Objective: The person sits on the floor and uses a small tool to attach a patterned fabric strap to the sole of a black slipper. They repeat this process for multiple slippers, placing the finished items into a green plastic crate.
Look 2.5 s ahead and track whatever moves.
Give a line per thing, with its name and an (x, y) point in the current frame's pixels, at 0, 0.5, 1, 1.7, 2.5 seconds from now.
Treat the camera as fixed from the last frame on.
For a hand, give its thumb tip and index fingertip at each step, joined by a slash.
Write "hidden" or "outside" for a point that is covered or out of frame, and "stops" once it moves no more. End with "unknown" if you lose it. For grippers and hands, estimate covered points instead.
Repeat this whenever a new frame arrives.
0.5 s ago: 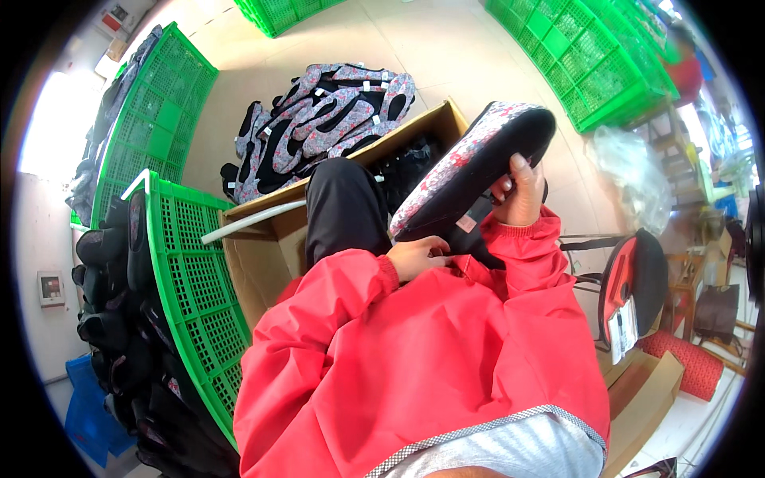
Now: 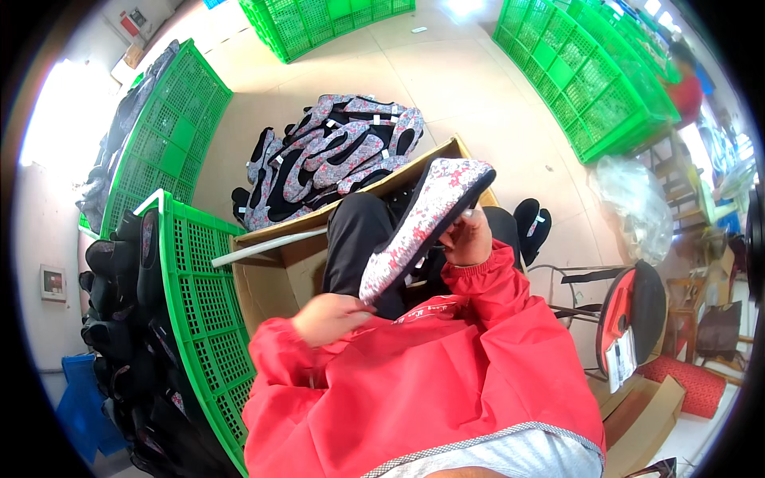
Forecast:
floral-patterned slipper with black sole: (424, 229) (376, 275) (375, 270) stops
small metal thread snips: hidden hidden (419, 223) (446, 198) hidden
left hand: (361, 317)/(367, 315) (368, 246)/(363, 231) (355, 233)/(349, 228) (360, 235)/(356, 230) (347, 239)/(348, 218)
right hand: (465, 207)/(446, 189) (390, 238)/(373, 236) (397, 228)/(396, 216) (425, 199)/(426, 203) (395, 229)/(385, 198)

